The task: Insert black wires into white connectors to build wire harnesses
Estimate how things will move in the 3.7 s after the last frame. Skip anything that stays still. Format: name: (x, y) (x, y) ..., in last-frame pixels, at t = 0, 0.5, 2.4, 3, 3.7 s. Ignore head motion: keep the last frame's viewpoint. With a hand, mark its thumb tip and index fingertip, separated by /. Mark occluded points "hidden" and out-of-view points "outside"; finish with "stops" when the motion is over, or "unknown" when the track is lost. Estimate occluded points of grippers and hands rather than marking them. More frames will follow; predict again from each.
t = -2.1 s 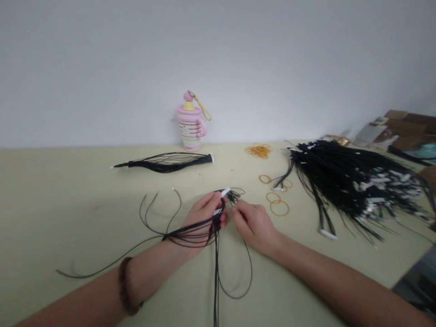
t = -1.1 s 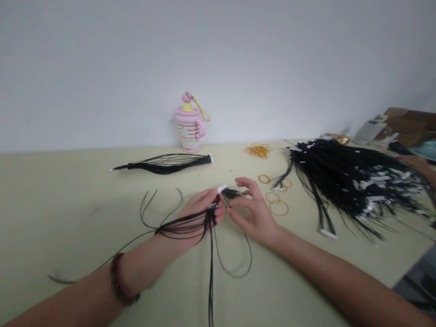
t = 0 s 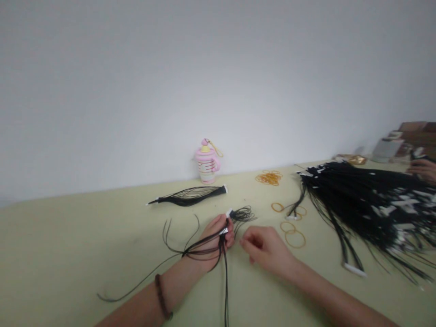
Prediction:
black wire harness with white connectors: (223, 233) (225, 234) (226, 239) (229, 240) (231, 246)
left hand: (229, 217)/(232, 226) (228, 217)/(232, 226) (230, 218)/(237, 225) (235, 222)/(236, 231) (240, 228)/(242, 238)
right hand: (244, 244)/(247, 254) (232, 256)/(237, 267) (244, 277)/(243, 268) (323, 174)/(317, 176) (257, 245)/(254, 253)

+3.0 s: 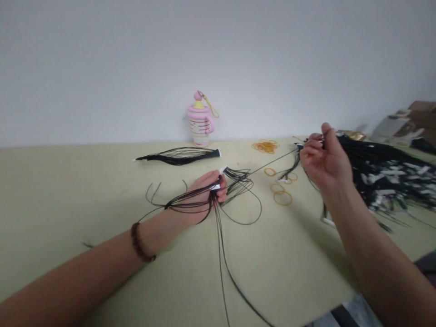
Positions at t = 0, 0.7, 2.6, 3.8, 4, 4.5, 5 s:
black wire harness with white connectors: (215, 189) (216, 192) hidden (218, 197) stops
right hand: (325, 127)/(317, 129) (243, 192)/(239, 200) (252, 182)/(251, 174) (246, 188)/(245, 196) (291, 145)/(289, 151) (251, 178)/(252, 182) (240, 197)/(239, 202)

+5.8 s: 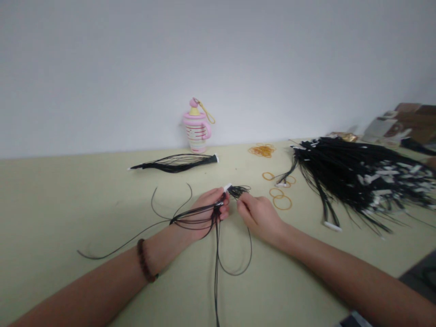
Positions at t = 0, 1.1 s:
black wire harness with white connectors: (218, 206) (223, 215)

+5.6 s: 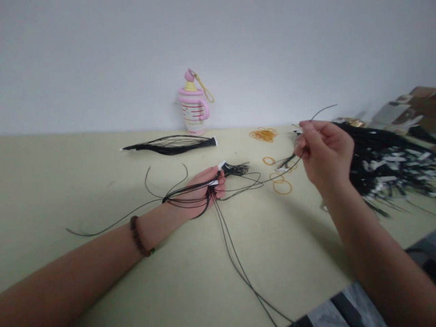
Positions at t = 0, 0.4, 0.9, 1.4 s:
right hand: (303, 127)/(298, 129) (237, 191)/(241, 201) (238, 189)/(240, 198) (241, 188)/(242, 197)

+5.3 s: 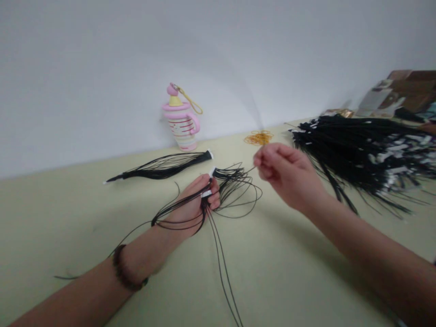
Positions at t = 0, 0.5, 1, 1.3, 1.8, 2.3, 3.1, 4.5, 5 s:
black wire harness with white connectors: (206, 194) (208, 199) (217, 210) (218, 211) (221, 216) (221, 219) (224, 222) hidden (210, 200)
right hand: (264, 153)/(259, 162) (273, 166)/(271, 169) (245, 204)/(254, 216) (245, 206)/(252, 217) (243, 211)/(251, 221) (242, 212)/(250, 222) (241, 212)/(246, 221) (240, 208)/(243, 209) (249, 209)/(242, 207)

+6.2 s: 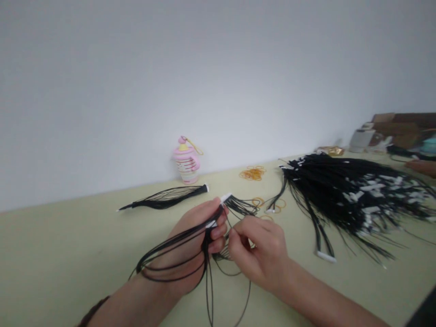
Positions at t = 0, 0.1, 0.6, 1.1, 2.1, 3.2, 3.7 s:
black wire harness with white connectors: (210, 225) (205, 223) (204, 225) (205, 230) (207, 234) (201, 223) (183, 202)
left hand: (221, 198)/(225, 214) (219, 198)/(223, 214) (214, 199)/(217, 218) (220, 200)/(222, 220) (223, 202)/(215, 227) (212, 196)/(208, 212) (191, 182)/(192, 186)
right hand: (234, 234)/(235, 250) (236, 232)/(238, 249) (236, 231)/(237, 244) (236, 233)/(243, 249) (236, 232)/(246, 248) (228, 227)/(228, 235) (222, 222)/(226, 225)

